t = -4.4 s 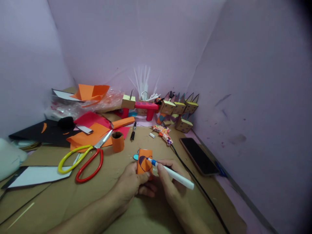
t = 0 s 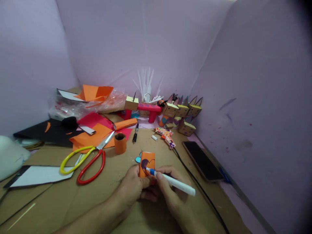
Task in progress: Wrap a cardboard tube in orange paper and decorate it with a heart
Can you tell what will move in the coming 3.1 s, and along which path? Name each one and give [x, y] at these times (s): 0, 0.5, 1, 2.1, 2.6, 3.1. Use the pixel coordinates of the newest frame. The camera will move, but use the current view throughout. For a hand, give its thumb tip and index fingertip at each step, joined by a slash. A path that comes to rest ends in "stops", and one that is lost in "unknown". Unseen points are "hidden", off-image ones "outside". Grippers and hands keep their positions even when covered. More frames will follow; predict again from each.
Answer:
right hand: [157, 174]/[155, 176] [162, 170]/[159, 173] [161, 171]/[158, 170] [158, 175]/[155, 175] [159, 172]/[156, 170] [159, 173]/[156, 172]

